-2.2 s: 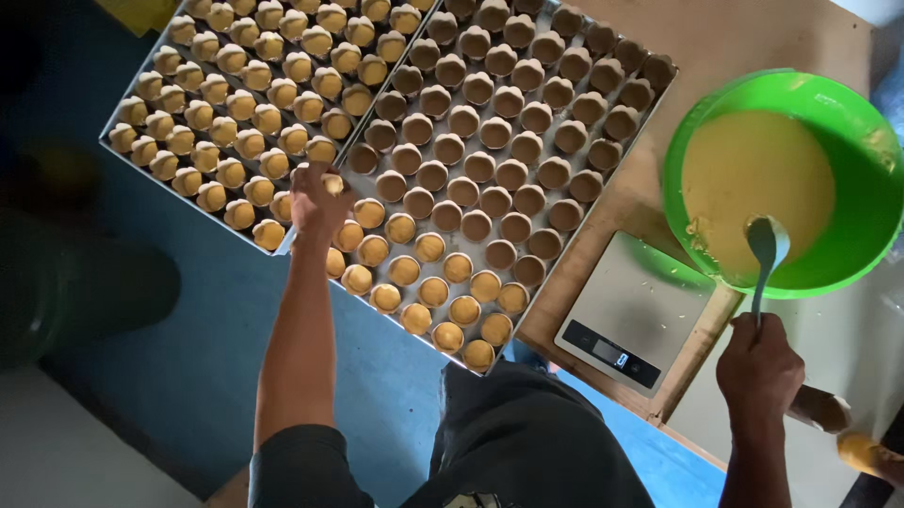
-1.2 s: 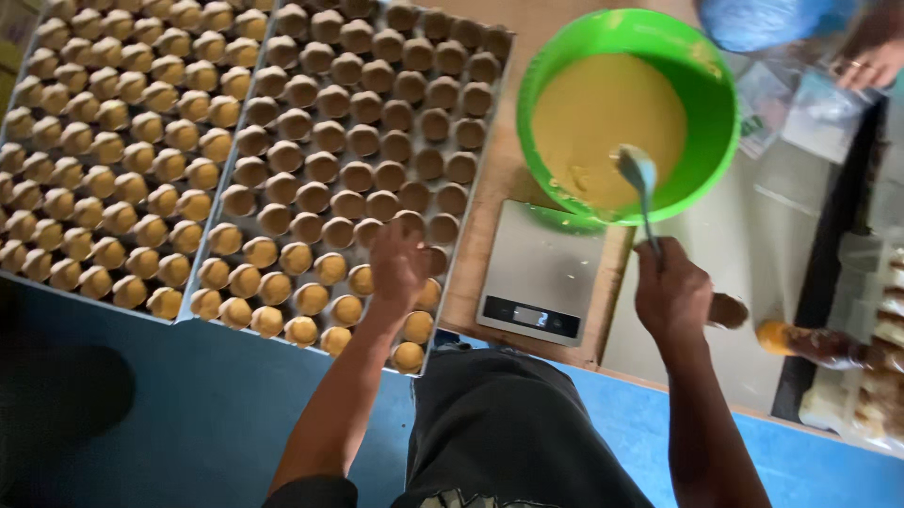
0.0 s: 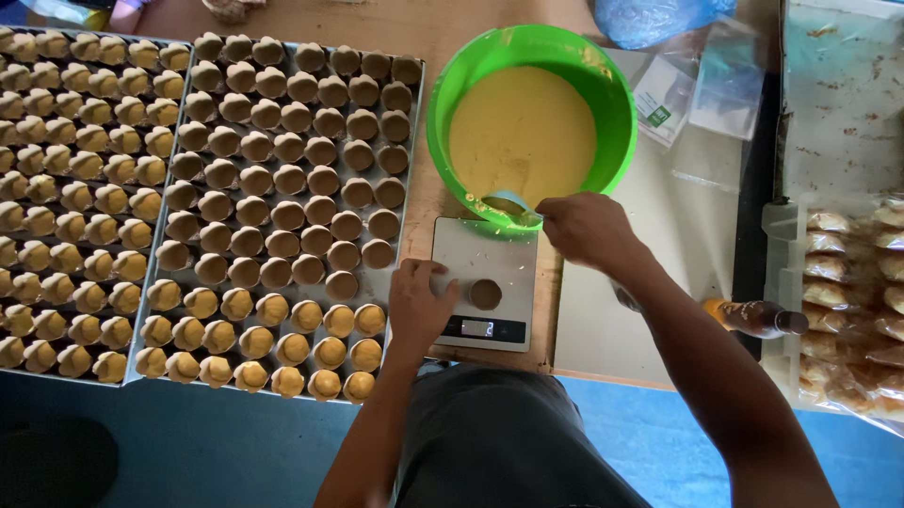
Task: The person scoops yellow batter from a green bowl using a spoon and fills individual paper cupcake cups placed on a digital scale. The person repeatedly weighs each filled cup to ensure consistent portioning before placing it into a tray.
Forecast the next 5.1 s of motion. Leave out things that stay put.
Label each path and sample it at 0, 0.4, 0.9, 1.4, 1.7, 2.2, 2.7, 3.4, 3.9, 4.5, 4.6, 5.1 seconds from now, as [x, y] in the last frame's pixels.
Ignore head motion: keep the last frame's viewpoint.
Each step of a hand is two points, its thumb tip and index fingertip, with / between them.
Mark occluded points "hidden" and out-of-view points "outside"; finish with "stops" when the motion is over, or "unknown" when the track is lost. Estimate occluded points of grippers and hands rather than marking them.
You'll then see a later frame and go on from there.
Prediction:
light blue spoon: [514, 206] [520, 190] [521, 270] [513, 300] [510, 301] [511, 300] [514, 302] [543, 256] [511, 204] [515, 228] [520, 232] [556, 209]
left hand: [452, 281]/[442, 271] [423, 291]/[413, 281] [426, 295]/[423, 286] [435, 299]/[436, 290] [435, 302]/[434, 292] [434, 305]/[433, 297] [433, 304]/[430, 296] [431, 307]/[429, 298] [428, 309]/[427, 300] [450, 320]/[447, 286] [458, 324]/[461, 278] [491, 312]/[489, 269]
right hand: [546, 222]/[546, 222] [561, 212]/[558, 212] [558, 299]/[557, 288] [551, 325]/[544, 312] [551, 325]/[543, 312] [550, 327]/[544, 315] [557, 332]/[550, 318] [580, 303]/[582, 286] [526, 262]/[531, 261] [540, 285]/[541, 283] [548, 296]/[548, 289] [583, 277]/[576, 272]

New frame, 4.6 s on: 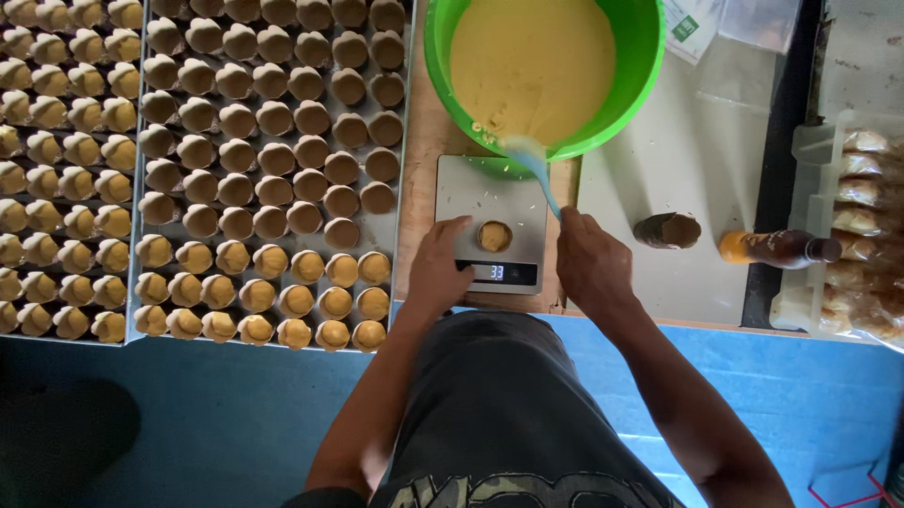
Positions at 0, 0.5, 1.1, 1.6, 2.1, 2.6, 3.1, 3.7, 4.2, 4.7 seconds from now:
light blue spoon: [534, 162] [578, 129] [534, 135] [539, 120] [530, 80] [509, 109] [514, 131] [526, 120] [527, 215] [525, 223]
brown paper cupcake cup: [493, 237] [502, 238] [368, 233] [376, 232] stops
brown paper cupcake cup: [342, 234] [342, 234] [342, 234] [342, 234] [340, 229] [490, 231] stops
left hand: [469, 266]/[470, 216] [502, 253]/[499, 207] [380, 248]/[353, 215] [334, 235]/[317, 226] [320, 222]/[316, 220] [478, 219]/[473, 216] [445, 222]/[433, 216] [422, 240]/[414, 231] [428, 235]/[421, 227] [429, 239]/[422, 231]
right hand: [566, 232]/[566, 224] [607, 206]/[600, 201] [569, 204]/[558, 203] [572, 191]/[559, 185] [567, 127]/[566, 120] [543, 140]/[542, 138] [554, 161]/[556, 166] [568, 166]/[578, 166] [566, 245]/[563, 231] [567, 254]/[562, 242]

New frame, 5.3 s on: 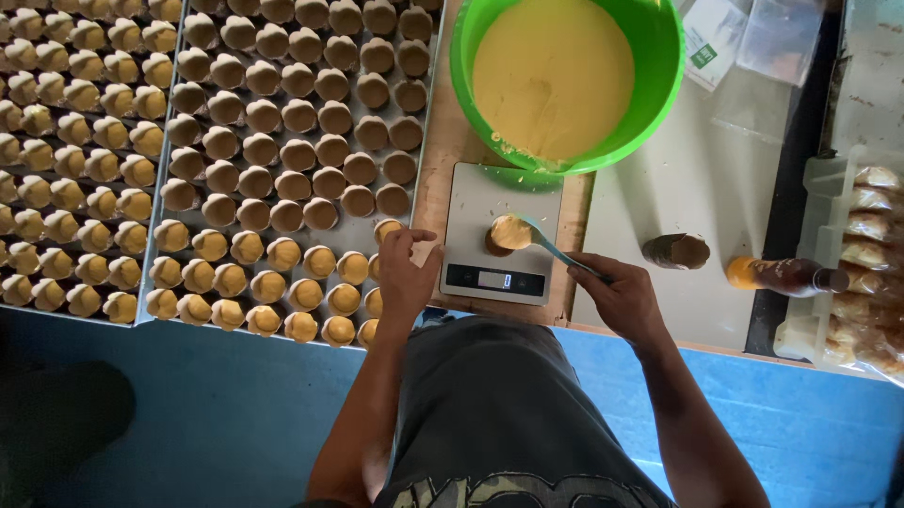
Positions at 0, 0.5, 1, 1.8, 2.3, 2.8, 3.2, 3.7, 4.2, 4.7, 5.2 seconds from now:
light blue spoon: [535, 234] [536, 236] [537, 236] [536, 234] [537, 234] [537, 235] [546, 233] [581, 190] [572, 188] [541, 236] [530, 241]
right hand: [573, 267]/[570, 254] [572, 269]/[569, 258] [575, 269]/[568, 258] [574, 268]/[568, 258] [574, 267]/[569, 257] [577, 270]/[570, 261] [591, 270]/[578, 259] [623, 244]/[612, 229] [611, 237]/[604, 223] [577, 268]/[575, 257] [565, 273]/[562, 261]

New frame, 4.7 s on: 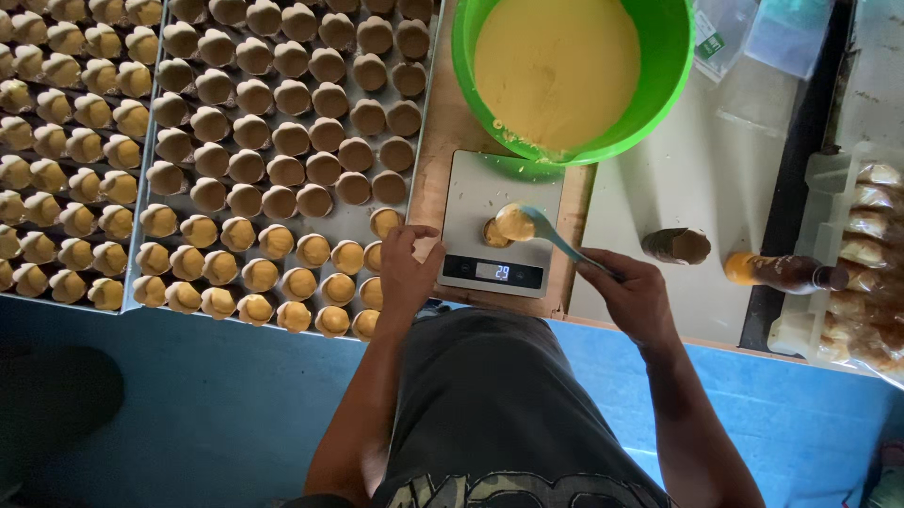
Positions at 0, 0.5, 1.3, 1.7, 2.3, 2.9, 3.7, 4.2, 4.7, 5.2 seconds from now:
light blue spoon: [542, 227] [531, 233] [533, 231] [527, 232] [543, 226] [540, 225] [551, 120] [538, 147] [585, 173] [541, 229]
left hand: [441, 241]/[435, 234] [440, 240]/[432, 232] [441, 242]/[432, 236] [442, 244]/[433, 237] [443, 245]/[433, 237] [439, 244]/[432, 237] [439, 246]/[432, 237] [438, 249]/[431, 241] [443, 249]/[436, 240] [465, 254]/[461, 242]
right hand: [579, 260]/[577, 249] [566, 265]/[563, 253] [566, 259]/[565, 250] [557, 259]/[556, 250] [581, 263]/[573, 251] [578, 263]/[571, 251] [563, 195]/[565, 181] [556, 207]/[559, 196] [600, 248]/[591, 234] [565, 273]/[564, 269]

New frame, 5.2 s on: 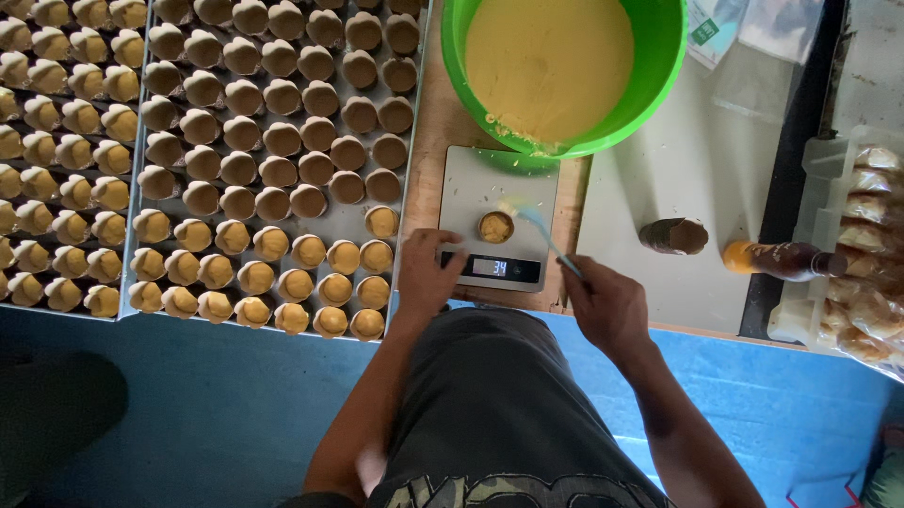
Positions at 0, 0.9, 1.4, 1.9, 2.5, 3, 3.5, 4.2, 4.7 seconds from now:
light blue spoon: [537, 223] [509, 237] [559, 168] [536, 122] [545, 122] [546, 125] [546, 124] [546, 123] [551, 118]
brown paper cupcake cup: [496, 227] [496, 227] [496, 227] [502, 228] [445, 218] [475, 223] [433, 213] [350, 223] [350, 223]
left hand: [461, 250]/[458, 238] [490, 258]/[488, 240] [471, 261]/[462, 240] [502, 240]/[501, 187] [452, 227]/[445, 181] [467, 209]/[465, 205] [407, 205]/[412, 201] [335, 218]/[331, 220] [296, 199]/[284, 198]
right hand: [562, 266]/[561, 262] [539, 278]/[540, 279] [584, 226]/[577, 263] [549, 196]/[553, 195] [553, 195]/[552, 192] [556, 197]/[552, 192] [557, 196]/[550, 191] [557, 193]/[550, 191] [560, 189]/[557, 184]

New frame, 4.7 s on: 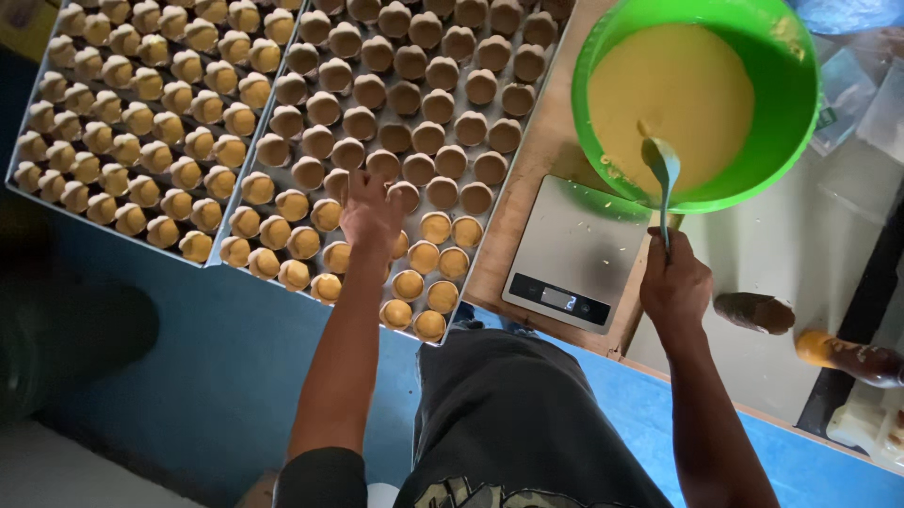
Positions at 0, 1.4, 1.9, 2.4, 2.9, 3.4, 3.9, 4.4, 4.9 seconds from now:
light blue spoon: [665, 172] [659, 175] [667, 216] [641, 271] [628, 272] [628, 273] [634, 270] [676, 258] [615, 265]
brown paper cupcake cup: [403, 198] [586, 257] stops
left hand: [397, 193]/[386, 190] [565, 238]/[555, 231] [529, 240]/[520, 234] [532, 247]/[527, 242] [532, 252]/[527, 245] [534, 252]/[528, 245] [531, 253]/[525, 246] [533, 254]/[527, 247] [560, 284]/[556, 270]
right hand: [658, 241]/[653, 236] [695, 216]/[684, 199] [701, 275]/[692, 260] [679, 322]/[670, 300] [669, 323]/[658, 306] [670, 327]/[660, 309] [671, 324]/[664, 303] [717, 325]/[712, 303] [644, 316]/[641, 300]

